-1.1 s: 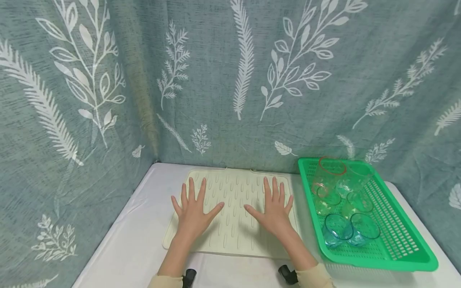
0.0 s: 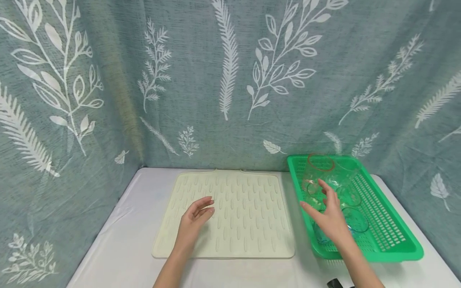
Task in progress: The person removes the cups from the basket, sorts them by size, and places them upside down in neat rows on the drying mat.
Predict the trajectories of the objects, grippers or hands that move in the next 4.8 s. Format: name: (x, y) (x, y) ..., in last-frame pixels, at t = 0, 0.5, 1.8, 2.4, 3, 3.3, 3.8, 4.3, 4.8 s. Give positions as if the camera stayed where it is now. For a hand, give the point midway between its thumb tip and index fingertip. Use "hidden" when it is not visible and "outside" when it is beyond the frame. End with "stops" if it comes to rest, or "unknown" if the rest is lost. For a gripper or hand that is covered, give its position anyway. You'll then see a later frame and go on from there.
clear blue cup: (354, 222) (354, 222) (351, 222) (351, 219) (356, 207) (344, 197) (297, 193) (258, 205) (244, 216)
left hand: (204, 201) (211, 206) (210, 212) (210, 213) (207, 213) (208, 213) (208, 209) (212, 210) (216, 211)
right hand: (299, 188) (336, 198) (337, 220) (338, 217) (344, 202) (330, 194) (285, 191) (246, 205) (234, 214)

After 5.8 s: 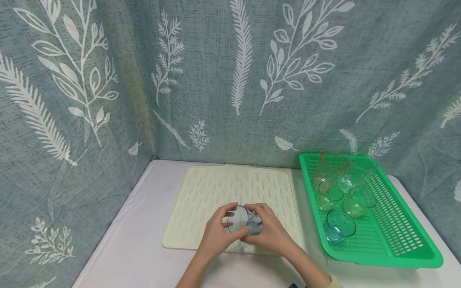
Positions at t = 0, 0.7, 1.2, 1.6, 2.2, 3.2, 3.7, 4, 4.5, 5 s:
clear blue cup: (243, 221) (242, 213) (239, 210) (235, 211) (229, 202) (213, 184) (209, 177) stops
left hand: (235, 212) (221, 203) (217, 201) (213, 203) (184, 195) (172, 197) stops
right hand: (233, 218) (239, 207) (236, 207) (232, 207) (225, 197) (206, 177) (201, 171) (200, 171) (202, 172) (214, 176)

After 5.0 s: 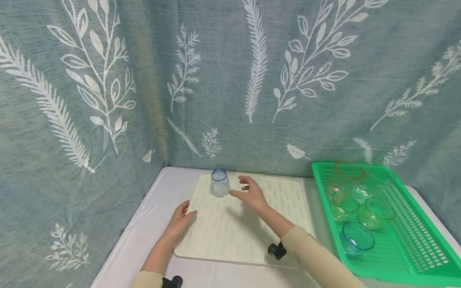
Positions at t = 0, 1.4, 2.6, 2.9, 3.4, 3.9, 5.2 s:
clear blue cup: (356, 239) (356, 239) (356, 239) (356, 239) (358, 237) (358, 234) (343, 209)
right hand: (225, 182) (292, 199) (349, 220) (347, 230) (341, 233) (341, 229) (327, 204)

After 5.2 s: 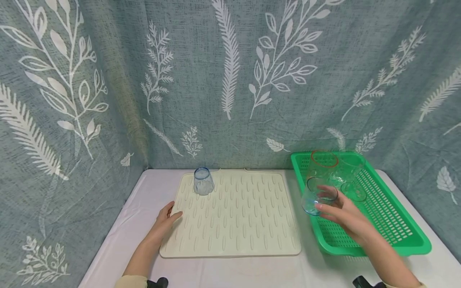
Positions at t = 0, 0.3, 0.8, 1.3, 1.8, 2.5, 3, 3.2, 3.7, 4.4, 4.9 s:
clear blue cup: (318, 197) (301, 198) (272, 210) (263, 215) (257, 218) (250, 224) (249, 221) (247, 219) (244, 215) (241, 214) (237, 212)
left hand: (169, 205) (170, 205) (170, 205) (170, 205) (214, 207) (238, 215) (233, 212) (228, 209) (222, 207) (220, 208) (209, 208)
right hand: (305, 194) (288, 196) (260, 207) (253, 213) (247, 216) (238, 223) (237, 218) (239, 213) (242, 209) (240, 208) (236, 204)

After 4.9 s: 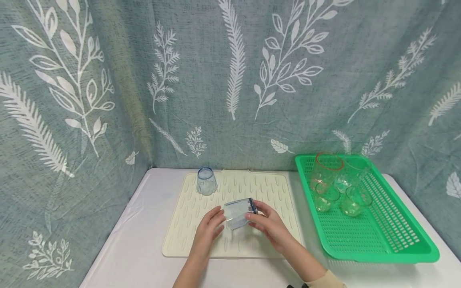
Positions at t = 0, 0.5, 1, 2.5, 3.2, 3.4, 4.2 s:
clear blue cup: (240, 213) (240, 201) (240, 192) (229, 183) stops
left hand: (212, 208) (175, 205) (168, 207) stops
right hand: (239, 205) (237, 193) (235, 182) (220, 175) (239, 177) (250, 179) (317, 180)

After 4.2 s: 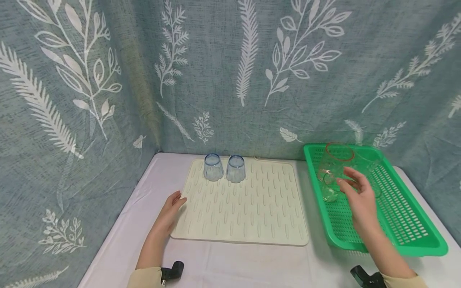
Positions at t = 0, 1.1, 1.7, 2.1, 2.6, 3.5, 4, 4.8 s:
clear yellow-green cup: (364, 194) (364, 194) (363, 192) (363, 192) (364, 192) (350, 181) (304, 187) (262, 204)
right hand: (326, 172) (360, 185) (354, 190) (353, 190) (355, 188) (339, 176) (294, 184) (251, 201)

